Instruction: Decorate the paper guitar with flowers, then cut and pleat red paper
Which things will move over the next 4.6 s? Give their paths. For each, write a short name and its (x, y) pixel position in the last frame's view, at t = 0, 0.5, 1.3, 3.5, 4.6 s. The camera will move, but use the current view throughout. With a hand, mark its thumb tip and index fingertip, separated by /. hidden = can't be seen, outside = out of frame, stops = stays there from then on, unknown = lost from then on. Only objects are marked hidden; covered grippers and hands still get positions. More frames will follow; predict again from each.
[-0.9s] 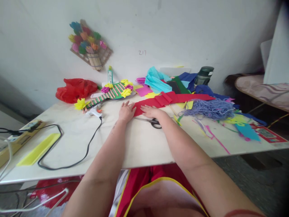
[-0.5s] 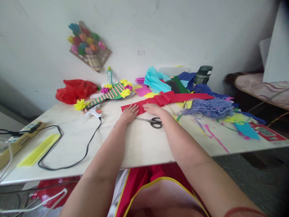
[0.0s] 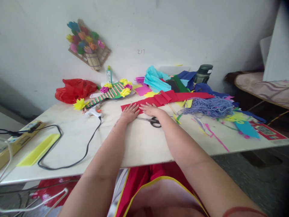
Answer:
black-handled scissors: (151, 121) (151, 121) (151, 121) (146, 113) (146, 101)
left hand: (139, 111)/(139, 106) (139, 111)/(138, 105) (138, 111)/(138, 106) (127, 104)/(131, 99) (140, 110)/(138, 105)
right hand: (143, 111)/(138, 107) (140, 109)/(138, 104) (143, 111)/(142, 106) (151, 115)/(150, 115) (147, 102)/(147, 103)

